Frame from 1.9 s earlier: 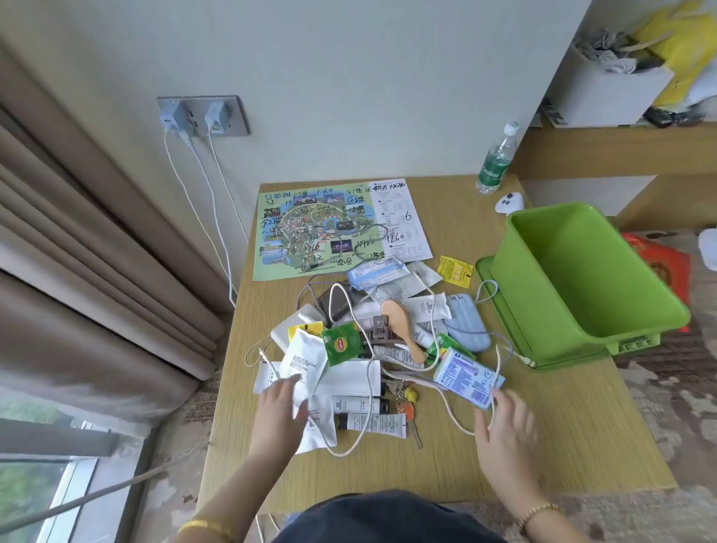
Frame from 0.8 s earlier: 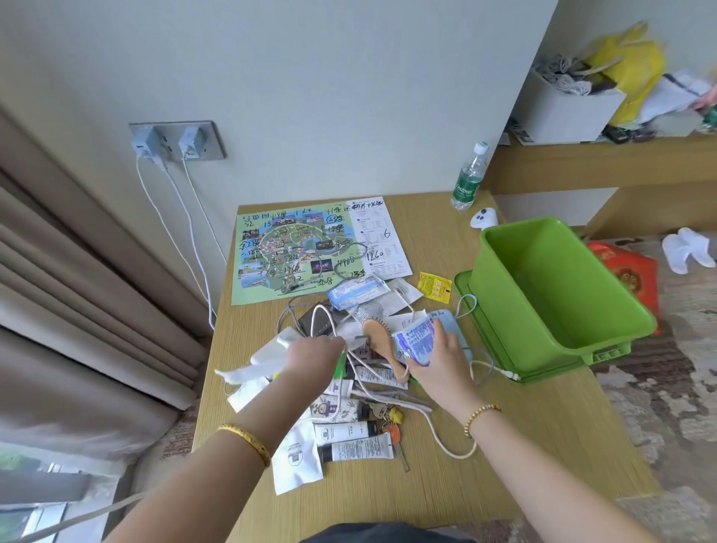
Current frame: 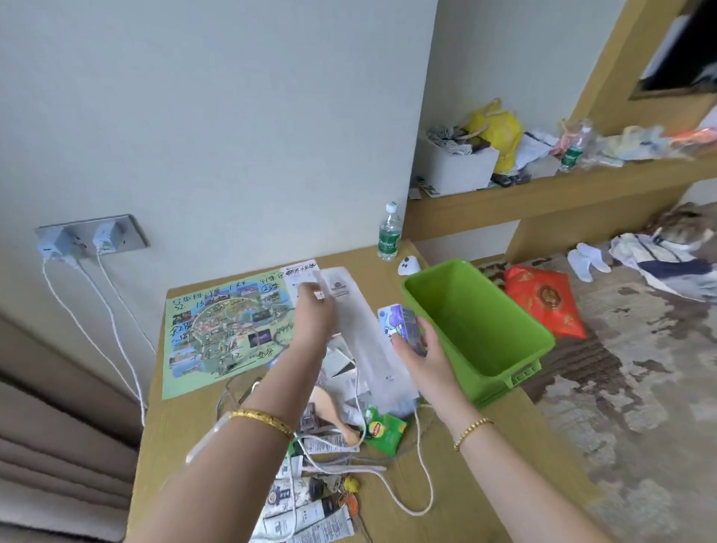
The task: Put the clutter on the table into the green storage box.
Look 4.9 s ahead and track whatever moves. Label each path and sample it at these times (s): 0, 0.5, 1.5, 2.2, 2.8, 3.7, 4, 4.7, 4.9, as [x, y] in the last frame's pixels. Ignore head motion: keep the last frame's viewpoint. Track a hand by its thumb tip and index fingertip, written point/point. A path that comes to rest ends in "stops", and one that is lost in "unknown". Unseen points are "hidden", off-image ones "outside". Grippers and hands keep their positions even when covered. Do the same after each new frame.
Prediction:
long white paper packet: [364, 336] [461, 298] [425, 306] stops
blue and purple tissue pack: [400, 326] [504, 316] [488, 355] [488, 355] [488, 355] [488, 355] [488, 355] hidden hidden
yellow tea sachet: [240, 462] [240, 462] [240, 462] [229, 450] [396, 337] hidden hidden hidden hidden
green Lipton tea sachet: [384, 431] [384, 431] [384, 431] [374, 430] [445, 325] hidden hidden hidden hidden
green Lipton tea sachet: [267, 439] [267, 439] [267, 439] [267, 439] [267, 439] [267, 439] [267, 439] [276, 458] [270, 453]
left hand: [327, 285]/[323, 287] [460, 294]/[451, 282] [239, 437]/[244, 418] [236, 461]/[224, 466] [387, 337]/[393, 333] [308, 424]/[314, 417] [317, 413]/[314, 400] [278, 430]/[258, 405] [263, 422]/[254, 412]
right hand: [393, 339]/[408, 318] [499, 308]/[514, 303] [381, 409]/[374, 392] [387, 426]/[380, 413] [451, 334]/[459, 319] [362, 411]/[358, 411] [326, 407]/[338, 396] [336, 421]/[338, 409] [340, 415]/[339, 403]

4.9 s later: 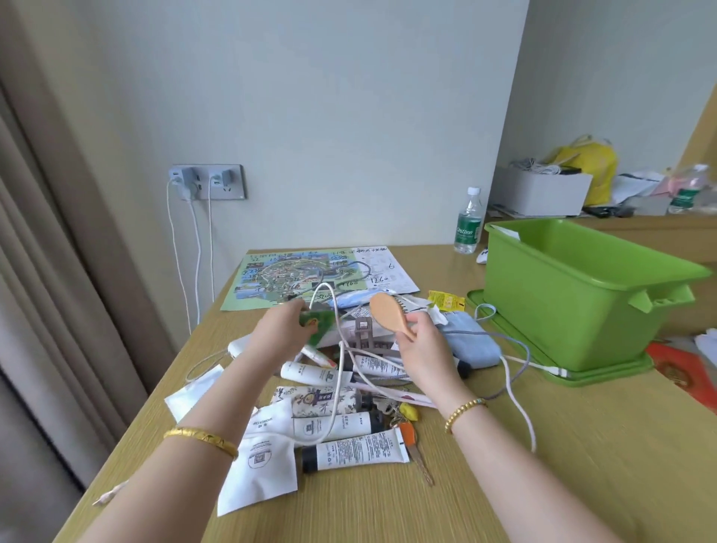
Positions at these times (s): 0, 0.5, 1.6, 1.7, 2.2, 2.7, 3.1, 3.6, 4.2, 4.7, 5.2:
long white paper packet: [506, 233] [506, 233] [506, 233] [506, 233] [506, 233] [506, 233] [506, 233] [506, 233] [506, 233] [506, 230] [543, 212]
green Lipton tea sachet: [318, 322] [518, 212] hidden hidden hidden hidden hidden hidden hidden hidden hidden
wooden hairbrush: [390, 313] [600, 198] hidden hidden hidden hidden hidden hidden hidden hidden hidden
white tube with black cap: [460, 367] [460, 367] [460, 367] [460, 367] [426, 353] [465, 327] [492, 297] [627, 244] hidden hidden hidden
white tube with black cap: [379, 364] [379, 364] [379, 364] [379, 364] [398, 369] [409, 316] [434, 318] hidden hidden hidden hidden
left hand: [312, 321]/[305, 313] [481, 218]/[481, 201] [391, 319]/[405, 309] [368, 346]/[393, 335] [373, 363]/[373, 348] [401, 326]/[399, 324] [417, 314]/[414, 323] [560, 237]/[577, 236] [591, 252]/[570, 277] [488, 249]/[490, 239] [510, 227]/[500, 201]
right hand: [401, 329]/[401, 319] [592, 225]/[604, 207] [450, 320]/[435, 315] [446, 342]/[432, 333] [443, 366]/[452, 359] [469, 318]/[473, 316] [497, 277]/[497, 281] [645, 235]/[648, 234] [654, 272]/[624, 280] [517, 229]/[535, 239] [590, 190]/[578, 197]

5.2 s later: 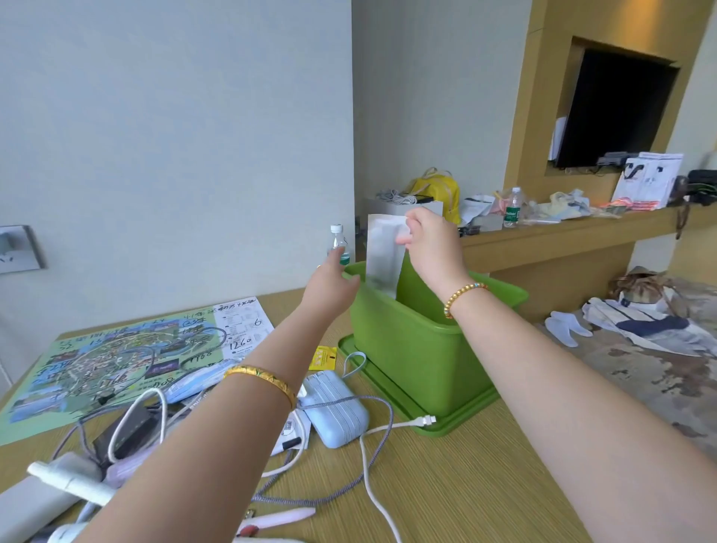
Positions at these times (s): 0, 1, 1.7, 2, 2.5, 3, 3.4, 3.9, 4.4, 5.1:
white square sachet: outside outside outside outside outside [385, 292] hidden hidden hidden hidden
pink pen: [278, 518] [278, 518] [231, 516] [241, 513] [202, 446] [440, 267] [447, 319] hidden hidden hidden
left hand: [354, 274]/[343, 246] [89, 481]/[116, 433] outside outside outside [363, 289]/[368, 286] [420, 304]/[409, 297] [218, 444]/[220, 409] outside outside
right hand: [418, 229]/[408, 238] [246, 463]/[214, 493] [259, 515]/[256, 507] [286, 506]/[280, 519] [231, 415]/[245, 425] [484, 278]/[463, 262] [467, 297]/[462, 319] [310, 398]/[294, 395] outside outside

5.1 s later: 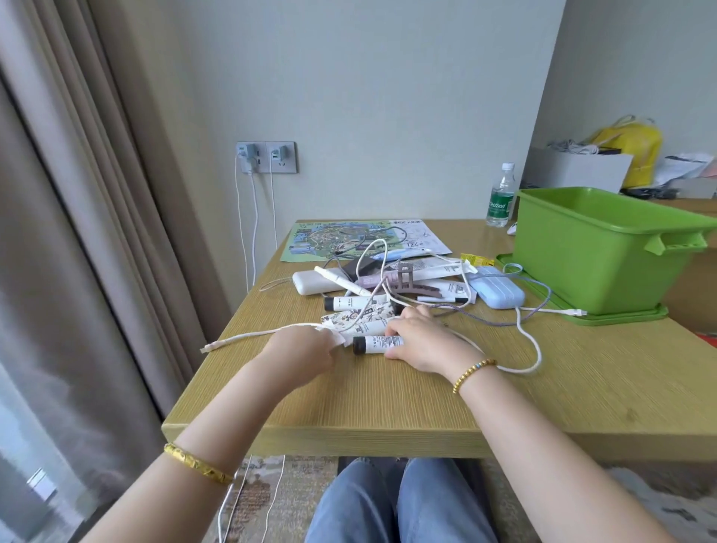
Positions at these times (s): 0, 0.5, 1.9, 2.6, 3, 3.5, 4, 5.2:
white square sachet: [330, 335] [359, 228] hidden hidden hidden hidden hidden hidden
white tube with black cap: [379, 345] [414, 252] hidden hidden hidden hidden hidden hidden
white tube with black cap: [382, 331] [382, 331] [382, 331] [399, 317] [396, 321] [435, 252] [588, 183] hidden
keys with orange and yellow tags: [445, 347] [445, 347] [445, 347] [432, 326] [429, 329] [452, 287] [627, 156] hidden
left hand: [318, 346]/[320, 344] [343, 198]/[337, 224] [513, 243]/[518, 228] [399, 339]/[387, 327] [380, 354]/[373, 329] [437, 253]/[437, 250] [583, 180]/[555, 176] [411, 289]/[417, 292]
right hand: [382, 349]/[383, 330] [413, 259]/[412, 266] [584, 222]/[567, 209] [416, 322]/[423, 321] [429, 321]/[435, 327] [457, 266]/[456, 273] [638, 159]/[631, 168] [445, 280]/[432, 277]

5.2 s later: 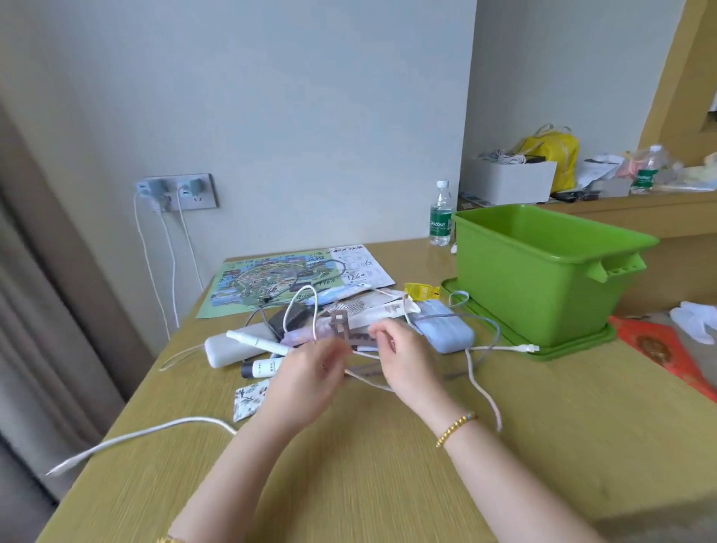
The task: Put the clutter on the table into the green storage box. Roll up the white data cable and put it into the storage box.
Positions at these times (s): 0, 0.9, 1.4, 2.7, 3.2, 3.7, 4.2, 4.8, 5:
floral and purple hand cream tube: [251, 399] [306, 380] [245, 360] [352, 272] [560, 219] hidden hidden hidden hidden
white tube with black cap: [263, 367] [284, 366] [295, 367] [409, 263] [603, 235] [575, 248] hidden hidden hidden
white data cable: [358, 377] [358, 377] [358, 377] [358, 377] [358, 377] [358, 377] [358, 377] [309, 346] [306, 342]
left hand: [339, 355]/[347, 356] [298, 384]/[299, 370] [246, 344]/[249, 358] [342, 266]/[327, 249] [559, 206]/[573, 212] [525, 236]/[521, 237] [343, 325]/[355, 313] [237, 341]/[240, 350] [245, 336]/[254, 346]
right hand: [380, 334]/[366, 331] [329, 356]/[306, 351] [301, 366]/[302, 356] [437, 255]/[437, 285] [623, 223]/[622, 250] [588, 229]/[573, 253] [404, 317]/[390, 311] [342, 364]/[334, 361] [330, 358]/[335, 336]

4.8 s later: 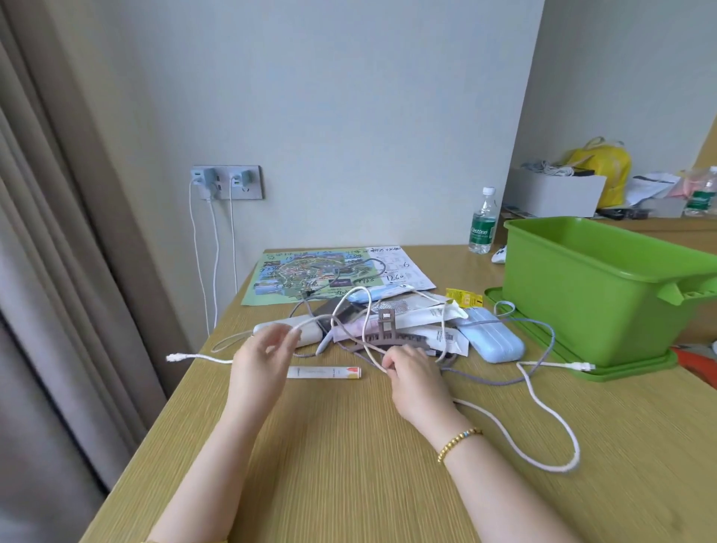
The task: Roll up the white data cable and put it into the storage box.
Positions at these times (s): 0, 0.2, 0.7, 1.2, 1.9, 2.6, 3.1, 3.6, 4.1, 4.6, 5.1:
white data cable: [364, 341] [364, 337] [369, 333] [370, 311] [346, 325] [382, 307] [377, 308] [339, 311] [325, 322] [390, 305] [347, 287]
left hand: [295, 330]/[297, 339] [306, 325]/[313, 336] [335, 326]/[336, 343] [363, 296]/[368, 313] [314, 277]/[338, 270] [362, 297]/[362, 320] [381, 322]/[388, 346] [314, 283]/[329, 289] [302, 289]/[313, 297] [397, 324]/[381, 345] [324, 282]/[338, 308]
right hand: [390, 363]/[381, 359] [380, 355]/[385, 334] [430, 312]/[410, 310] [392, 295]/[388, 290] [359, 338]/[368, 357] [411, 298]/[391, 285] [411, 300]/[399, 296] [356, 349]/[359, 372] [379, 325]/[393, 350] [422, 293]/[400, 278] [404, 303]/[402, 309]

